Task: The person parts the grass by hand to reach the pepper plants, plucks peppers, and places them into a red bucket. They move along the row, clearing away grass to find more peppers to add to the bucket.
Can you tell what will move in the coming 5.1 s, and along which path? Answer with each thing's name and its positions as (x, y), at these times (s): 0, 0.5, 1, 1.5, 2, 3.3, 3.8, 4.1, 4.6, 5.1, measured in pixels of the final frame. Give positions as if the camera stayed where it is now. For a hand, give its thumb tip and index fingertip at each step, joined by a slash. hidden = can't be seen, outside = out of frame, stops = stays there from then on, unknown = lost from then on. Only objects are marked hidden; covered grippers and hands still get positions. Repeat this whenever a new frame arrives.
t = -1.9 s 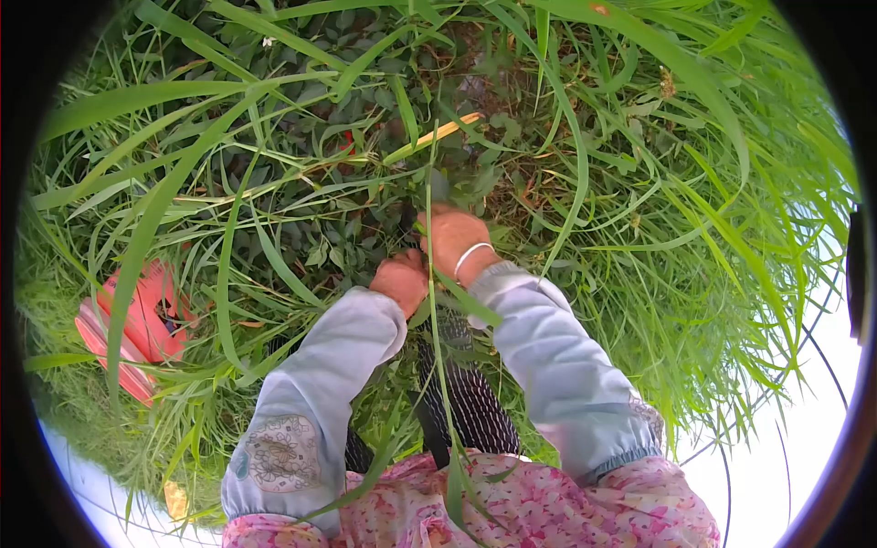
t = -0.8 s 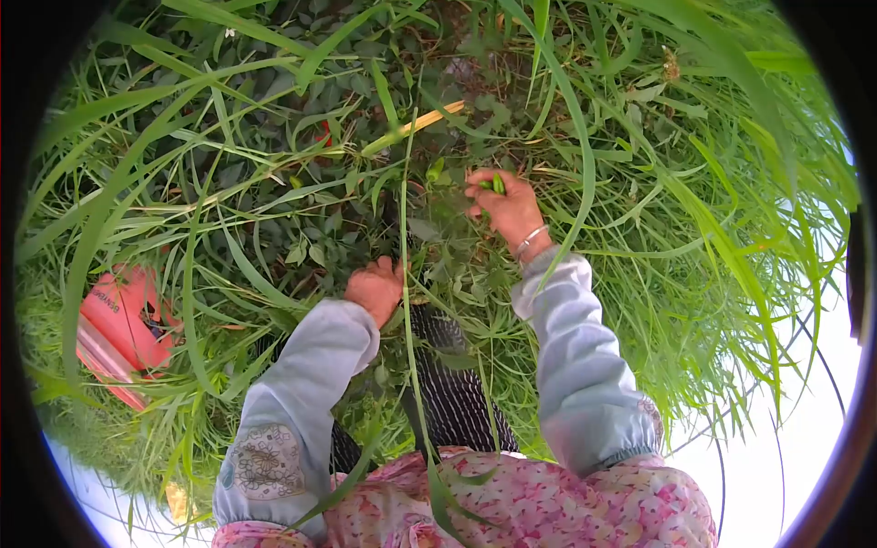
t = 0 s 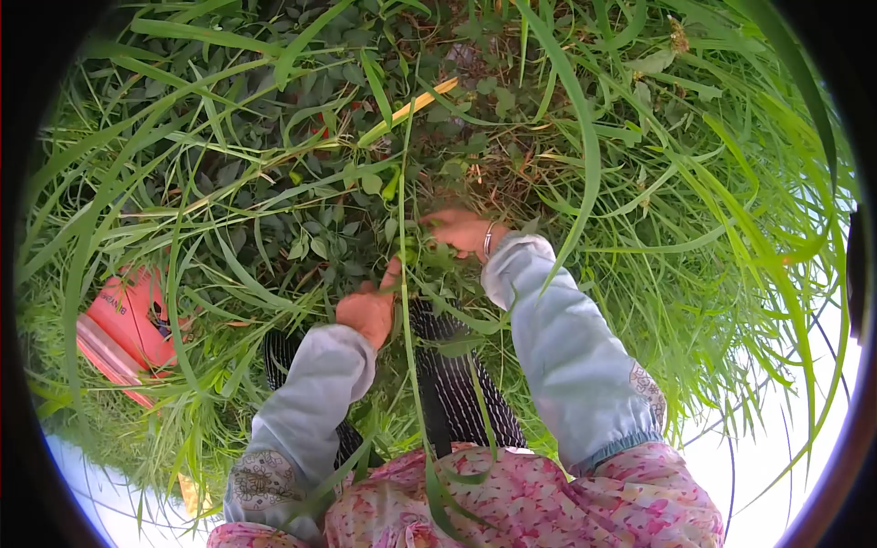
handful of green peppers: hidden hidden hidden hidden hidden hidden hidden (394, 164) (438, 137) hidden
leafy pepper plant: (425, 253) (413, 242) (408, 249) (406, 266) (420, 255) (434, 255) (436, 242) (432, 239) (440, 248) (435, 261)
left hand: (380, 305)/(387, 263) (384, 170)/(396, 149) (387, 208)/(401, 188) (384, 252)/(375, 249) (396, 259)/(408, 223) (432, 286)/(434, 274) (435, 288)/(438, 275) (432, 290)/(435, 276) (413, 295)/(421, 287) (422, 298)/(422, 297)
right hand: (420, 234)/(418, 226) (411, 238)/(413, 223) (414, 246)/(414, 221) (410, 242)/(412, 225) (412, 244)/(413, 233) (406, 166)/(408, 159) (397, 162)/(397, 144) (387, 182)/(388, 155) (426, 131)/(429, 122) (404, 121)/(410, 109)

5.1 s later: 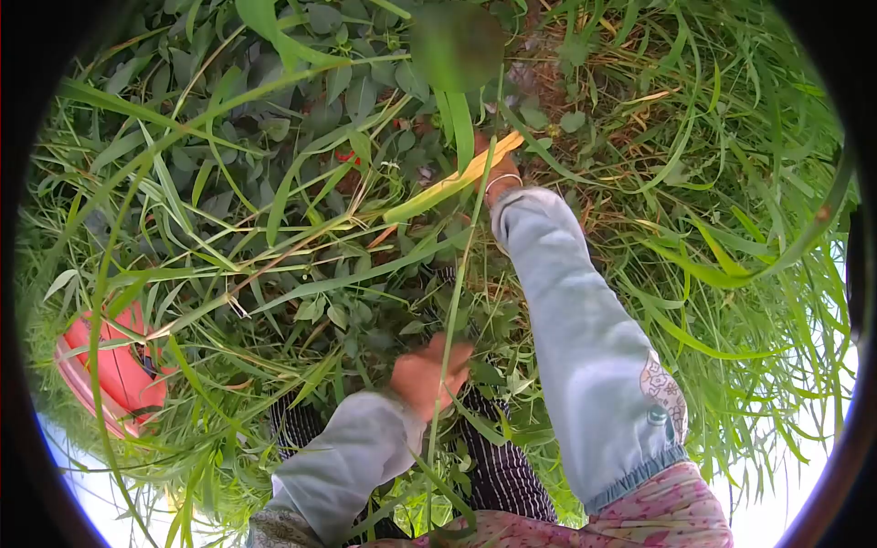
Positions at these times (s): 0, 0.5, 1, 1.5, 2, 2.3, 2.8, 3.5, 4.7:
handful of green peppers: hidden hidden hidden hidden hidden hidden (565, 218) outside (85, 480)
leafy pepper plant: (480, 336) (488, 350) (504, 355) (477, 387) (472, 397) (469, 411) (461, 410) (372, 477) hidden
left hand: (461, 380)/(461, 377) (457, 378)/(458, 370) (469, 380)/(471, 350) (437, 404)/(447, 385) (449, 404)/(450, 387) (455, 410)/(457, 384) (426, 415)/(429, 389) (290, 498)/(291, 472) (88, 464)/(83, 454)
right hand: (452, 153)/(459, 137) (475, 166)/(481, 162) (505, 174)/(498, 169) (492, 180)/(491, 182) (472, 159)/(475, 161) (471, 154)/(475, 155) (572, 180)/(554, 190) outside/(318, 528) (96, 497)/(88, 473)

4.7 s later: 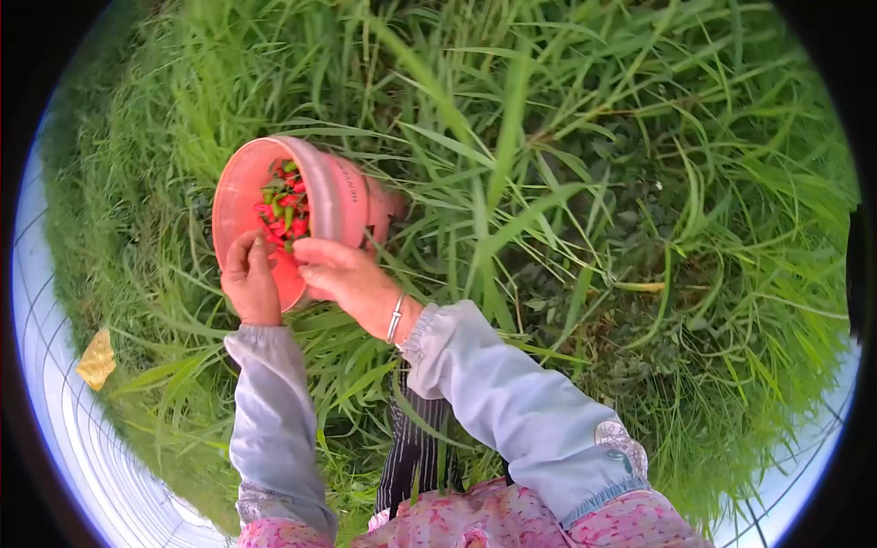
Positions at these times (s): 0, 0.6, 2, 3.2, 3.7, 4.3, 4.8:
left hand: (256, 242)/(258, 231) (628, 303)/(634, 293) (544, 299)/(550, 287) (578, 289)/(573, 286) (576, 287)/(570, 289) (584, 291)/(586, 285) (595, 243)/(602, 235)
right hand: (303, 270)/(294, 247) (630, 295)/(637, 276) (601, 325)/(602, 301) (595, 305)/(594, 298) (615, 265)/(616, 258) (617, 235)/(616, 229) (595, 247)/(596, 229)

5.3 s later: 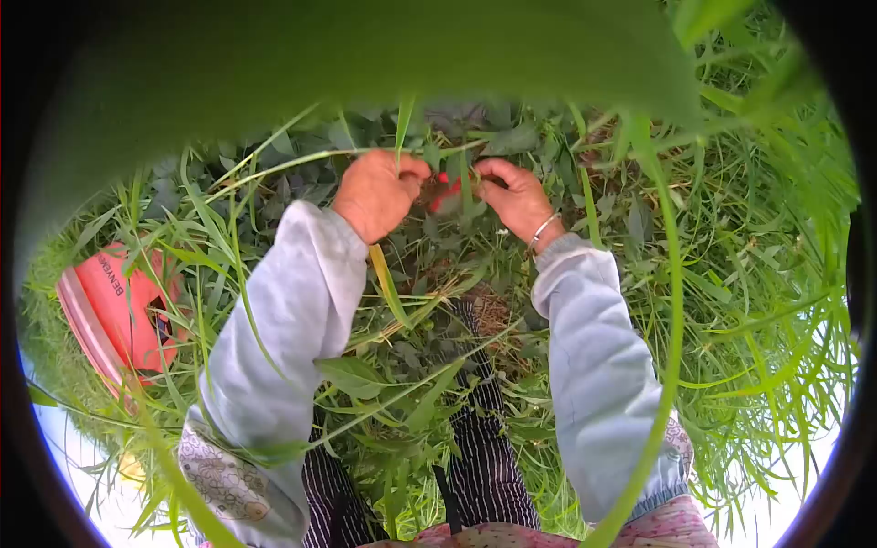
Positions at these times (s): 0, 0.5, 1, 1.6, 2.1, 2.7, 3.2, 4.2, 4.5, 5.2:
red chili peppers: (443, 192) (422, 260) (393, 358) hidden hidden hidden (359, 426) hidden hidden hidden
leafy pepper plant: (397, 390) (397, 390) hidden hidden hidden (430, 242) (427, 316) (418, 531) outside outside
clump of tall grass: hidden hidden (497, 50) (497, 50) (497, 50) outside (472, 65) stops
left hand: (417, 183)/(420, 175) (448, 208)/(444, 187) (435, 313)/(433, 326) (398, 193)/(418, 180) (440, 174)/(455, 163) (377, 331)/(401, 304) (360, 395)/(381, 363) unknown
right hand: (478, 181)/(470, 175) (466, 193)/(461, 181) (448, 239)/(447, 213) (426, 297)/(431, 279) (419, 300)/(412, 266) outside (423, 361)/(403, 292) unknown

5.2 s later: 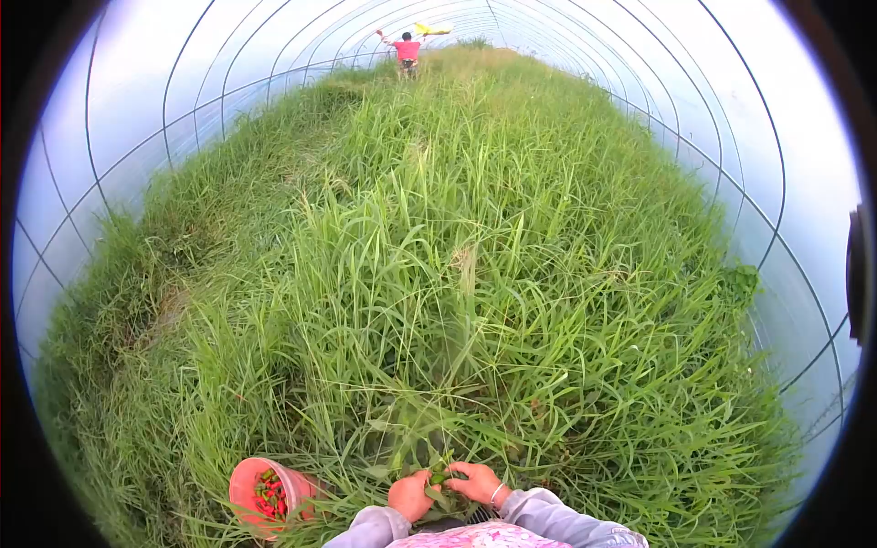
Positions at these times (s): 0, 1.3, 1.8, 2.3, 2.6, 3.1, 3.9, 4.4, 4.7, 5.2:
leafy pepper plant: (436, 473) (438, 483) (450, 477) (434, 462) (416, 471) (421, 484) (422, 509) (425, 513) (466, 503) hidden
left hand: (441, 488)/(431, 480) (442, 491)/(438, 490) (442, 502)/(444, 493) (448, 487)/(444, 472) (429, 500)/(437, 478) (429, 501)/(427, 492) (429, 518)/(425, 517) (370, 522)/(365, 517) (283, 486)/(276, 481) (282, 488)/(280, 480)
right hand: (448, 483)/(446, 473) (452, 488)/(453, 482) (469, 482)/(467, 481) (456, 487)/(453, 486) (453, 491)/(447, 492) (445, 499)/(443, 501) (438, 517)/(432, 517) (453, 507)/(452, 504) (507, 498)/(507, 493) (547, 501)/(546, 492)

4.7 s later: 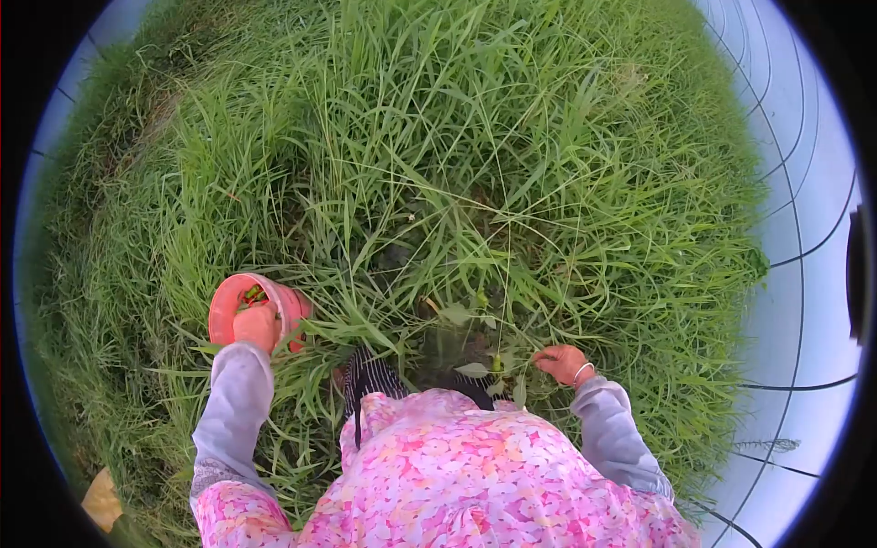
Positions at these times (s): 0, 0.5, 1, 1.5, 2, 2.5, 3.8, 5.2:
clump of tall grass: (459, 247) (459, 247) (424, 280) (448, 243) (423, 206) (483, 193) (497, 227) (497, 227)
left hand: (278, 321)/(270, 313) (274, 319)/(271, 308) (401, 354)/(404, 341) (341, 355)/(344, 341) (401, 282)/(401, 278) (373, 171)/(375, 162) (267, 232)/(271, 212) (439, 281)/(447, 273)
right hand: (538, 365)/(537, 358) (562, 376)/(562, 365) (435, 306)/(417, 289) (477, 269)/(468, 248) (417, 195)/(415, 193) (508, 201)/(507, 183) (451, 301)/(445, 296) (467, 279)/(467, 276)

